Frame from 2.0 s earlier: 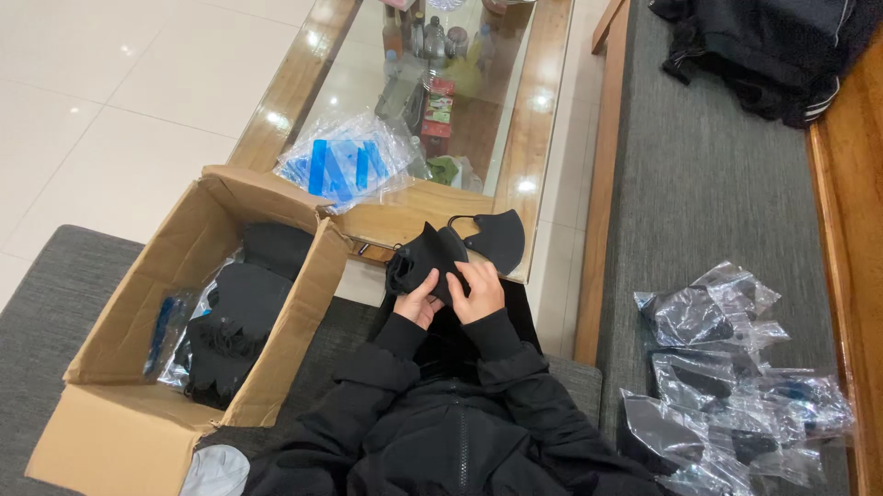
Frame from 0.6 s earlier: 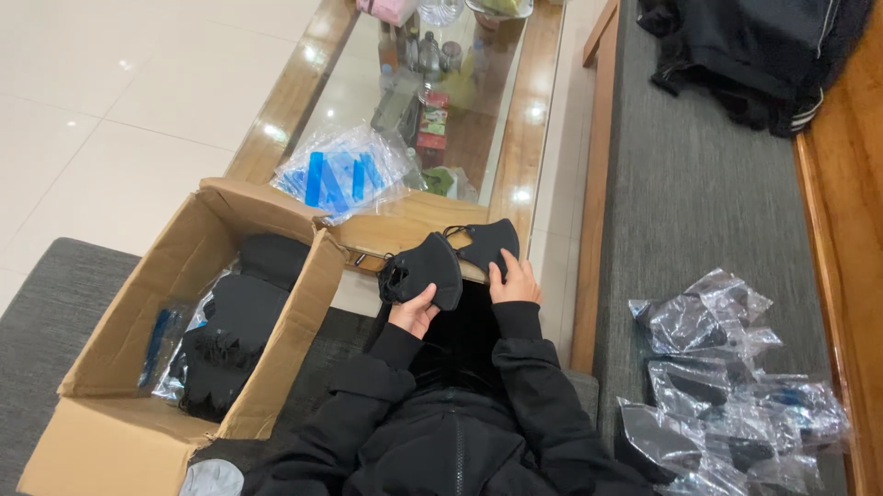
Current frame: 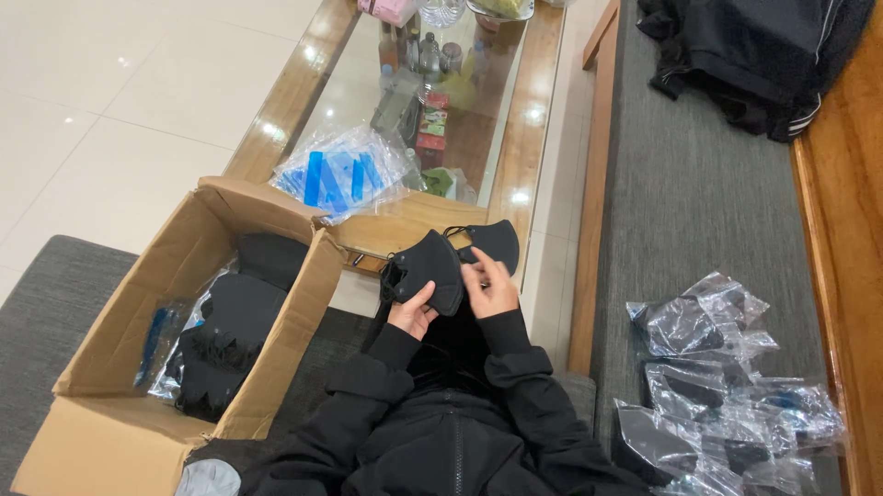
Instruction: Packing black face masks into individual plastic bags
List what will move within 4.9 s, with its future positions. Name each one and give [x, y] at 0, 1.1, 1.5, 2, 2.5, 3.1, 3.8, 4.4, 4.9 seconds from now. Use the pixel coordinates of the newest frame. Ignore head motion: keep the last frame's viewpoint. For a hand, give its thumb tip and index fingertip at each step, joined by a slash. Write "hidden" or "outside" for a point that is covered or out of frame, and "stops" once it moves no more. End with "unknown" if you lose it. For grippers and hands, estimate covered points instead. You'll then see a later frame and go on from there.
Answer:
stack of black face masks: [425, 273] [431, 290] [413, 277] [420, 275] [422, 274] [422, 276] [427, 274] [433, 276] [431, 289]
black face mask: hidden hidden [445, 262] [488, 236] [491, 247] stops
left hand: [435, 283]/[428, 270] [453, 301]/[438, 286] [440, 289]/[431, 277] [434, 286]/[430, 275] [432, 287]/[428, 275] [436, 287]/[428, 276] [440, 291]/[433, 277] [443, 294]/[436, 280] [449, 300]/[430, 286]
right hand: [463, 269]/[471, 250] [456, 270]/[463, 266] [444, 287]/[449, 277] [494, 261]/[498, 259] [505, 268]/[523, 256] [502, 268]/[520, 250] [441, 286]/[464, 252] [446, 288]/[470, 249] [454, 262]/[456, 253]

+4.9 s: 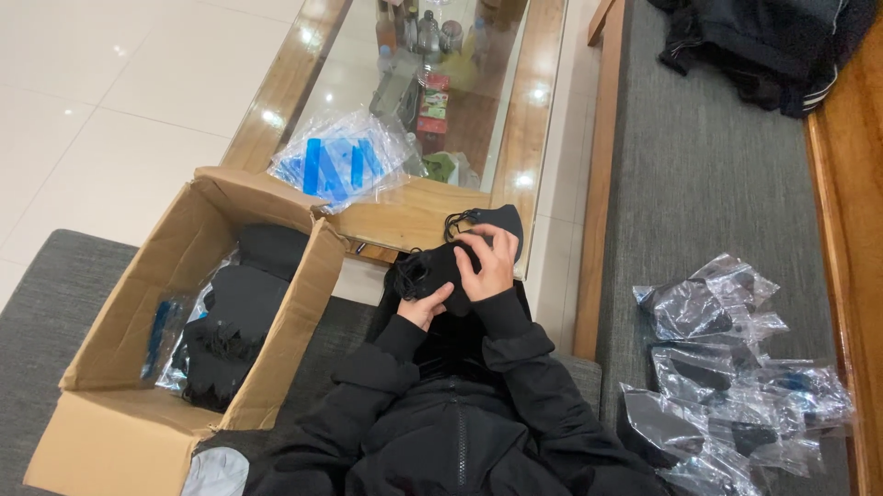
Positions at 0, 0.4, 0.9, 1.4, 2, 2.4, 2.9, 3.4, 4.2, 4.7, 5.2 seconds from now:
stack of black face masks: [433, 274] [416, 260] [422, 258] [420, 256] [424, 258] [428, 256] [440, 258] [445, 263] [442, 274] [424, 264] [420, 259]
black face mask: hidden [445, 241] [487, 219] [484, 220] [493, 229] [493, 227] [499, 222] stops
left hand: [451, 285]/[432, 271] [440, 268]/[430, 262] [432, 270]/[427, 259] [433, 270]/[427, 260] [435, 268]/[433, 260] [440, 268]/[438, 259] [451, 271]/[444, 258] [462, 278]/[451, 262] [466, 286]/[448, 269] [450, 275]/[441, 264] [448, 275]/[437, 260]
right hand: [455, 247]/[457, 237] [448, 266]/[454, 257] [500, 240]/[503, 238] [498, 237]/[504, 230] [509, 240]/[523, 229] [504, 240]/[526, 221] [505, 241]/[511, 230] [464, 256]/[482, 228] [471, 249]/[471, 249] [455, 269]/[462, 264] [461, 267]/[463, 259]

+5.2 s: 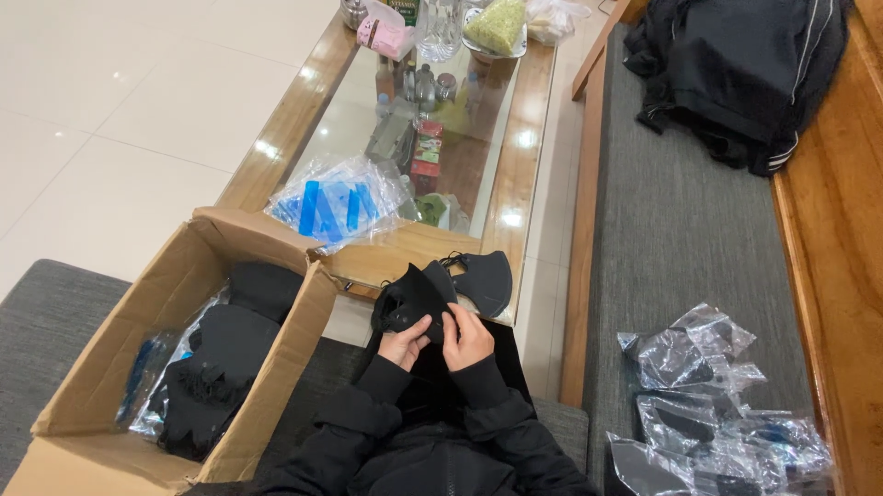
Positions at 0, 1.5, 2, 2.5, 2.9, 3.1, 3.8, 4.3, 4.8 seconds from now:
stack of black face masks: [406, 303] [415, 303] [424, 308] [432, 316] [428, 321] [427, 321] [411, 309] [406, 302] [416, 303]
black face mask: [437, 284] [482, 272] [489, 273] [489, 273] [489, 273] [489, 273] [489, 273] hidden hidden
black face mask: hidden hidden hidden hidden hidden hidden [441, 287] [484, 273] [485, 275]
left hand: [432, 320]/[423, 304] [425, 319]/[424, 309] [436, 323]/[429, 309] [447, 335]/[432, 320] [451, 336]/[432, 318] [447, 336]/[430, 320] [430, 320]/[428, 320] [414, 311]/[412, 310] [423, 316]/[423, 308]
right hand: [446, 314]/[447, 306] [472, 301]/[480, 277] [469, 297]/[474, 274] [454, 304]/[465, 274] [454, 301]/[456, 300] [450, 303]/[460, 308] [442, 313]/[445, 308] [493, 293]/[502, 287] [497, 294]/[515, 279]

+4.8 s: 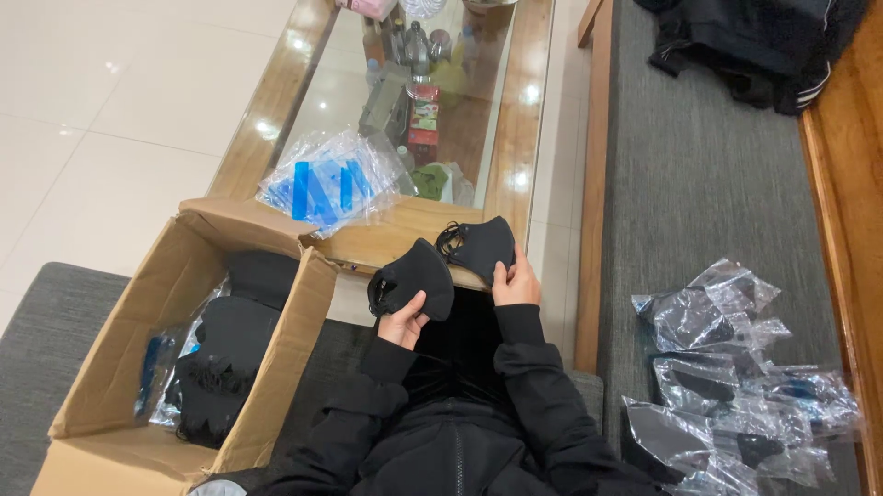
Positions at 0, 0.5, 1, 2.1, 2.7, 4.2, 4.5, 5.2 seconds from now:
stack of black face masks: [414, 281] [415, 284] [424, 286] [426, 300] [420, 295] [410, 281] [412, 281] [421, 283]
black face mask: hidden hidden hidden hidden [445, 277] [474, 243] [487, 246] [488, 246]
left hand: [423, 293]/[422, 285] [429, 297]/[426, 290] [435, 302]/[430, 290] [449, 315]/[428, 294] [440, 307]/[433, 292] [424, 297]/[421, 289] [425, 296]/[425, 287] [432, 300]/[429, 286]
right hand: [500, 264]/[518, 247] [486, 270]/[498, 253] [434, 292]/[456, 251] [458, 277]/[455, 276] [457, 279]/[459, 262] [491, 264]/[494, 260] [502, 266]/[507, 261] [487, 269]/[499, 255]

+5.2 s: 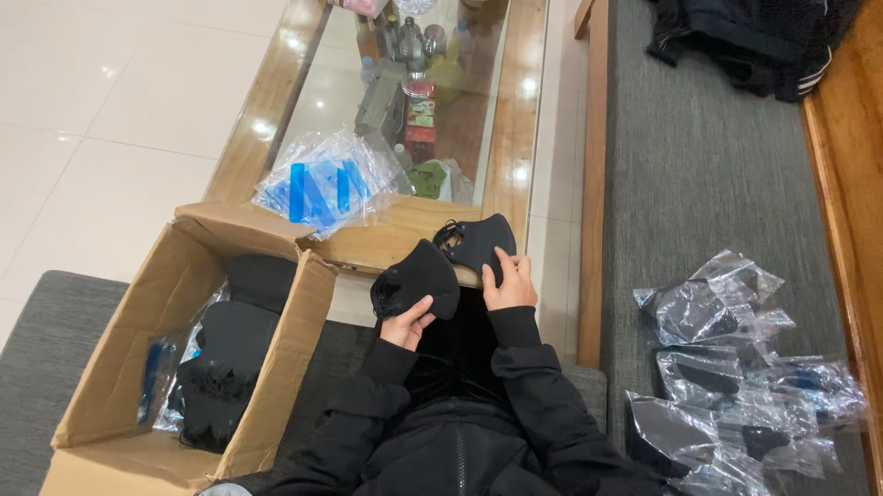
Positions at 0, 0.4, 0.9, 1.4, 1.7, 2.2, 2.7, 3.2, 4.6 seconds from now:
black face mask: hidden hidden hidden hidden hidden hidden hidden [439, 265] [480, 244]
left hand: [429, 298]/[426, 283] [437, 304]/[437, 296] [439, 309]/[435, 299] [451, 311]/[440, 296] [440, 299]/[432, 287] [436, 295]/[435, 294] stops
right hand: [485, 266]/[496, 251] [483, 265]/[488, 251] [446, 284]/[460, 250] [453, 274]/[456, 250] [447, 282]/[453, 256] [448, 284]/[455, 258] [450, 283]/[453, 261] [439, 294]/[442, 284] [494, 259]/[510, 242]

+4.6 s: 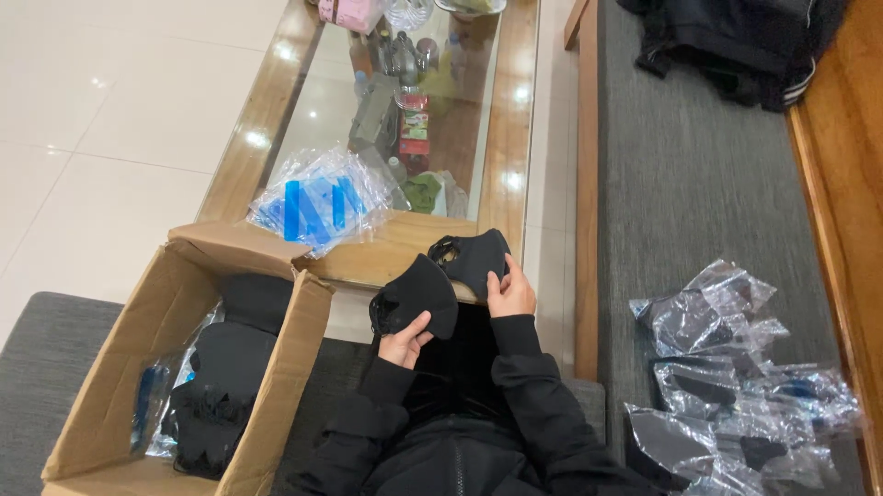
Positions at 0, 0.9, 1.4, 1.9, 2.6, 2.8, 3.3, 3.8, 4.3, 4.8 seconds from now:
stack of black face masks: [417, 299] [439, 309] [440, 310] [438, 309] [439, 325] [437, 325] [439, 325] [416, 305] [407, 300] [420, 302]
black face mask: hidden hidden hidden hidden hidden hidden hidden [441, 282] [479, 254] [478, 260]
left hand: [428, 314]/[429, 308] [455, 326]/[459, 320] [455, 328]/[458, 320] [452, 324]/[454, 318] [464, 334]/[452, 316] [465, 335]/[452, 318] [468, 331]/[452, 316] [439, 313]/[432, 311] [418, 309]/[425, 302] [432, 315]/[430, 303]
right hand: [491, 274]/[507, 256] [466, 315]/[479, 283] [463, 316]/[479, 286] [464, 316]/[477, 286] [452, 297]/[457, 280] [455, 291]/[457, 292] [464, 293]/[463, 288] [450, 319]/[451, 312] [490, 279]/[496, 268] [493, 281]/[510, 260]

